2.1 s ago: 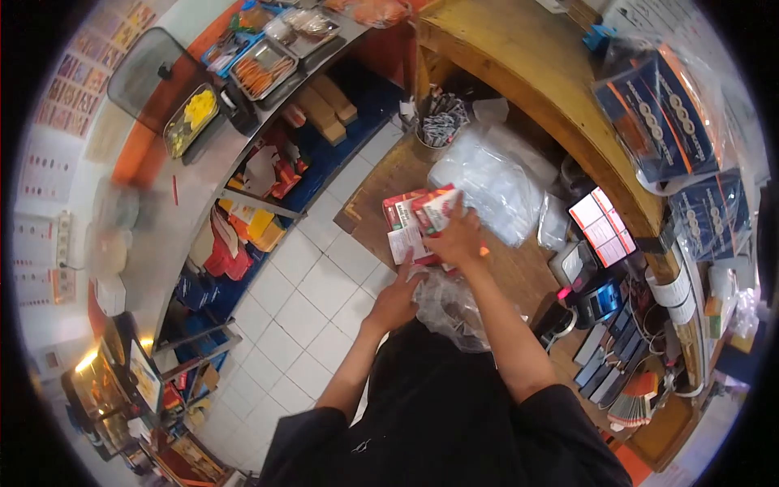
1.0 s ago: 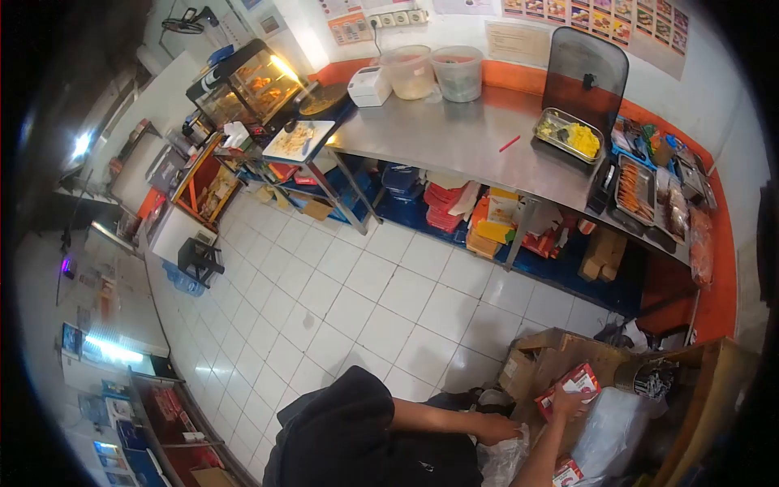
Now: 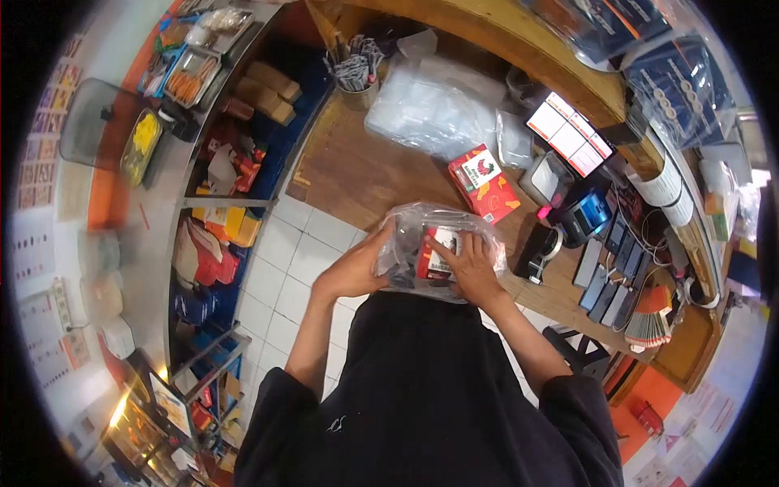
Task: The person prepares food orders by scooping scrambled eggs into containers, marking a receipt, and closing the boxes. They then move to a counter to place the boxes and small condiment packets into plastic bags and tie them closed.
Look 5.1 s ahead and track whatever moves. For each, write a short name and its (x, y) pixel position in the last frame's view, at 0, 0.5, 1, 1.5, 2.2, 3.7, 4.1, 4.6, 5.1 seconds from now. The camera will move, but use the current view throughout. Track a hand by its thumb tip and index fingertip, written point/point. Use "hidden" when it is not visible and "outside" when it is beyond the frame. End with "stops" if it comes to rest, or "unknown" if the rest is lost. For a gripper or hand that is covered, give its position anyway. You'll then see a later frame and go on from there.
red food box: (483, 184) (483, 184) (483, 184) (495, 163) (426, 229) (485, 223) stops
red food box: (453, 256) (422, 229) (429, 227) (429, 227) hidden hidden hidden hidden hidden
clear plastic carrier bag: (436, 252) (404, 237) (408, 235) (412, 232) (409, 234) (441, 231) stops
thin clear plastic glove: hidden hidden hidden hidden hidden (520, 145) (531, 136) (555, 237) (549, 304)
thin clear plastic glove: hidden hidden hidden hidden hidden hidden hidden (523, 143) (504, 144)
left hand: (382, 278)/(391, 216) (361, 262)/(363, 208) (364, 248)/(369, 194) (360, 242)/(376, 187) (366, 259)/(379, 192) (506, 134)/(511, 137) (513, 117)/(522, 116) (509, 140)/(528, 126) (502, 128)/(508, 123)
right hand: (453, 280)/(428, 236) (413, 233)/(392, 208) (450, 228)/(441, 201) (471, 186)/(501, 130) (407, 236)/(405, 201) (526, 319)/(535, 310) (551, 298)/(559, 290) (568, 255)/(573, 248) (566, 325)/(570, 322)

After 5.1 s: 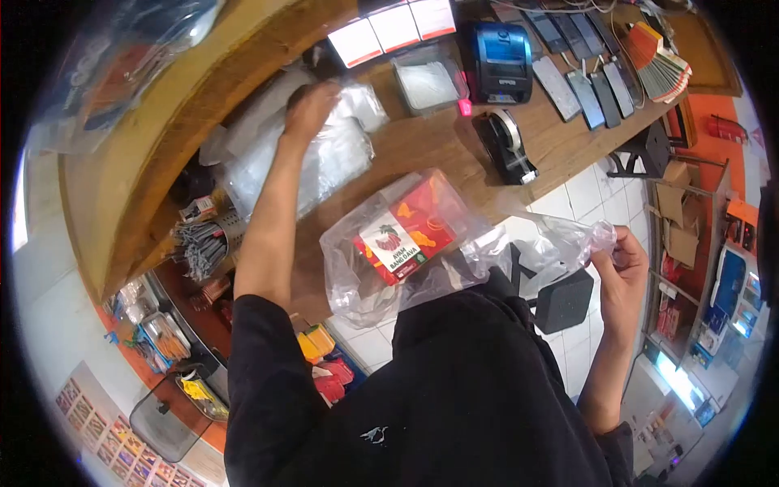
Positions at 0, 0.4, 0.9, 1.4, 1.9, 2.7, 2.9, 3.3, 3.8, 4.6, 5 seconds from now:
red food box: (409, 229) (409, 229) (409, 229) (409, 229) (396, 253) (401, 223) (401, 227) (400, 238) (395, 230) stops
clear plastic carrier bag: (402, 250) (402, 250) (402, 250) (410, 232) (416, 217) (393, 209) (391, 213) (385, 226) (402, 225) (402, 216) (389, 220)
thin clear plastic glove: (554, 243) (557, 241) (463, 186) hidden hidden hidden hidden hidden hidden hidden hidden
thin clear plastic glove: (357, 106) (353, 98) (405, 163) hidden hidden hidden hidden hidden hidden hidden hidden
small white zip tie: hidden hidden hidden hidden hidden hidden hidden hidden hidden (454, 52) (403, 219)
left hand: (336, 100)/(335, 89) (328, 79)/(327, 72) (389, 228)/(378, 198) (332, 312)/(299, 284) (318, 317)/(311, 300) (385, 252)/(366, 223) (397, 259)/(366, 221) (424, 243)/(391, 208) (415, 225)/(404, 201) (406, 235)/(399, 219) (400, 244)/(393, 232)
right hand: (594, 248)/(594, 241) (593, 248)/(595, 242) (525, 248)/(510, 208) (394, 261)/(385, 256) (451, 256)/(468, 247) (406, 248)/(388, 223) (403, 254)/(386, 234) (396, 272)/(389, 235) (412, 83)/(414, 73) (450, 67)/(450, 66) (414, 226)/(406, 216)

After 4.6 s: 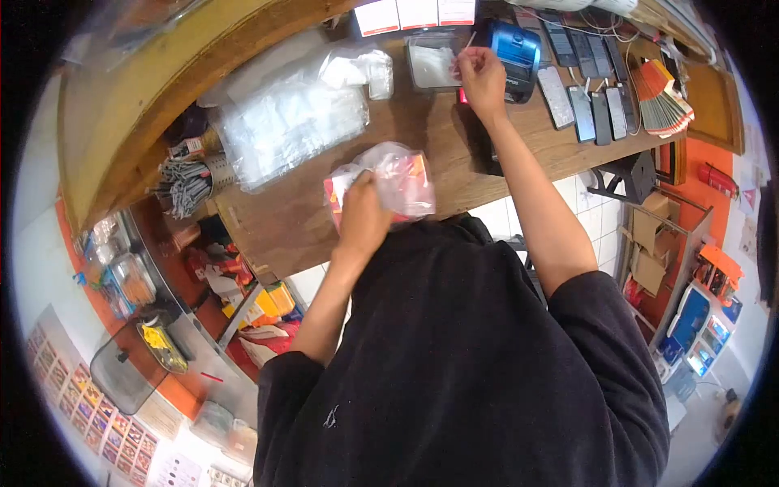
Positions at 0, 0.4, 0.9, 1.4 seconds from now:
clear plastic carrier bag: (383, 185) (377, 198) stops
small white zip tie: (469, 44) (389, 185) (382, 196) hidden
left hand: (388, 201)/(384, 184) (382, 208)/(377, 195) (382, 219)/(372, 204) (375, 221)/(369, 210)
right hand: (461, 56)/(461, 55) (398, 193)/(392, 183) (390, 207)/(383, 195) (385, 218)/(376, 204)

